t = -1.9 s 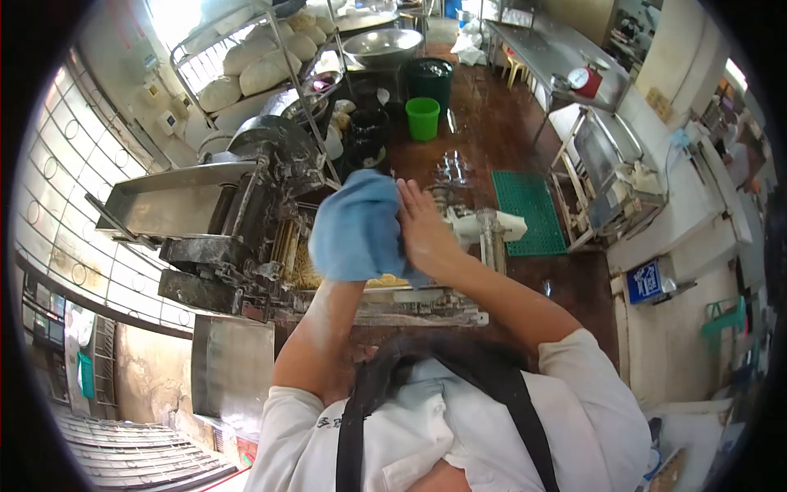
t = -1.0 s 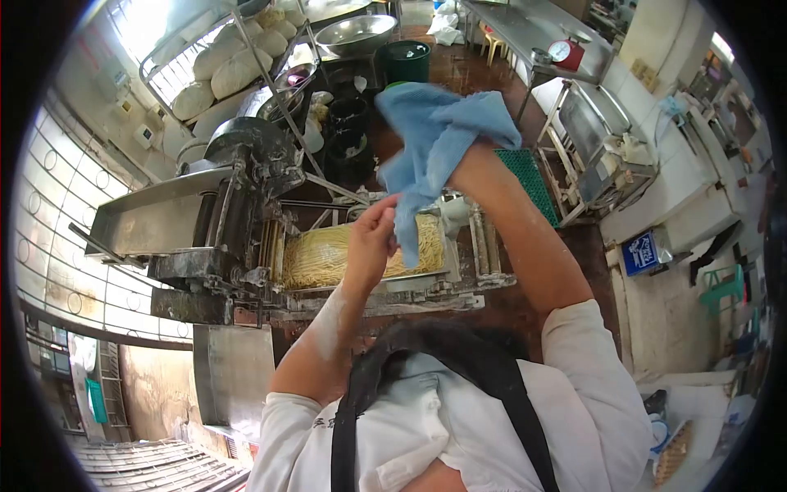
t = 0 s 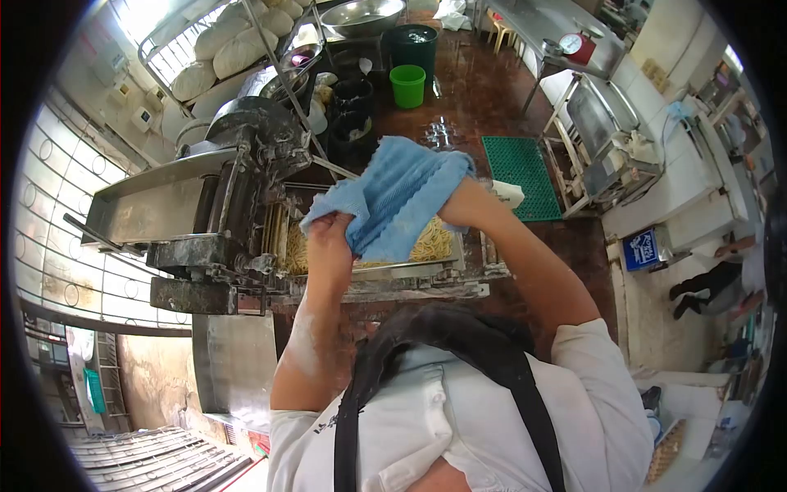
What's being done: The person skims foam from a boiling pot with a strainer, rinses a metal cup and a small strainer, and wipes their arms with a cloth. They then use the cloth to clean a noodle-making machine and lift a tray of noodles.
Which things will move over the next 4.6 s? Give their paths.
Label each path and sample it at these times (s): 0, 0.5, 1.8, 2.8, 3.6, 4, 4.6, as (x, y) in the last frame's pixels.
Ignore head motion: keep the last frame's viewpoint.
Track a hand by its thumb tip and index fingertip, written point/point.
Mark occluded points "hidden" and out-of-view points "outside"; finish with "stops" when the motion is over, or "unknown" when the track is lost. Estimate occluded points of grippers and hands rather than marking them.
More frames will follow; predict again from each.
blue cloth: (393, 197) (363, 246) (358, 238) (365, 225) (435, 233) (327, 292) (295, 311)
left hand: (355, 213)/(357, 202) (394, 199)/(394, 186) (324, 223)/(348, 209) (322, 208)/(355, 187) (454, 235)/(453, 201) (293, 266)/(307, 253) (292, 320)/(268, 296)
right hand: (410, 190)/(399, 177) (387, 172)/(382, 142) (396, 90)/(369, 95) (364, 180)/(348, 141) outside (322, 274)/(309, 246) (287, 296)/(283, 280)

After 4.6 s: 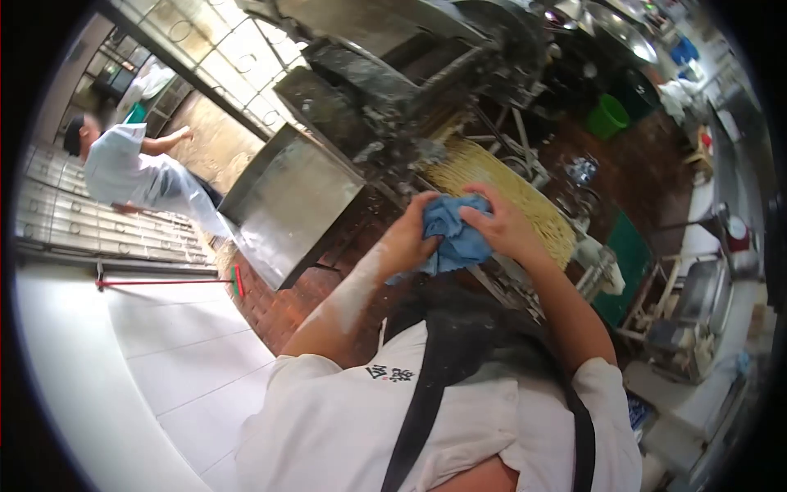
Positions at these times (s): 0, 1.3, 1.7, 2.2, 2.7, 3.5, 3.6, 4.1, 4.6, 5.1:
blue cloth: (453, 231) (581, 241) (596, 241) (604, 165) (586, 200) (595, 210) (588, 203) (583, 216) (599, 184) (584, 204)
left hand: (437, 233)/(436, 193) (659, 214)/(654, 217) (655, 206)/(653, 206) (640, 158)/(634, 158) (634, 151)/(629, 156) (642, 203)/(636, 205) (642, 203)/(637, 204) (616, 163)/(616, 161) (589, 156)/(594, 154) (552, 184)/(549, 183)
right hand: (464, 214)/(468, 194) (613, 244)/(618, 228) (619, 227)/(622, 215) (629, 193)/(641, 177) (636, 213)/(641, 210) (620, 214)/(622, 207) (618, 215)/(623, 210) (641, 225)/(640, 218) (645, 220)/(644, 212) (605, 254)/(605, 246)

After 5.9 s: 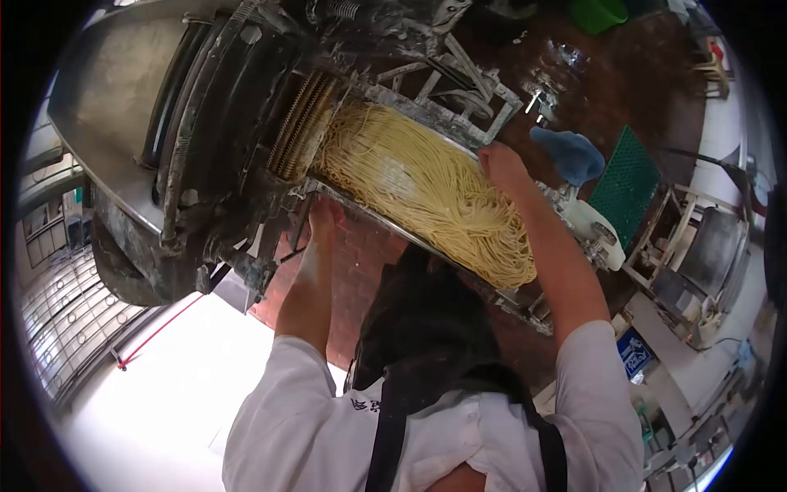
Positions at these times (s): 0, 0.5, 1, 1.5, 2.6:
metal tray of noodles: (424, 194) (385, 148) (397, 187) (611, 428) hidden
left hand: (322, 194)/(330, 202) (323, 179)/(332, 180) (330, 199)/(341, 194) (421, 281)/(433, 275) (502, 449)/(518, 438)
right hand: (483, 163)/(484, 163) (465, 155)/(479, 163) (490, 186)/(503, 197) (577, 304)/(576, 306) (633, 473)/(631, 466)

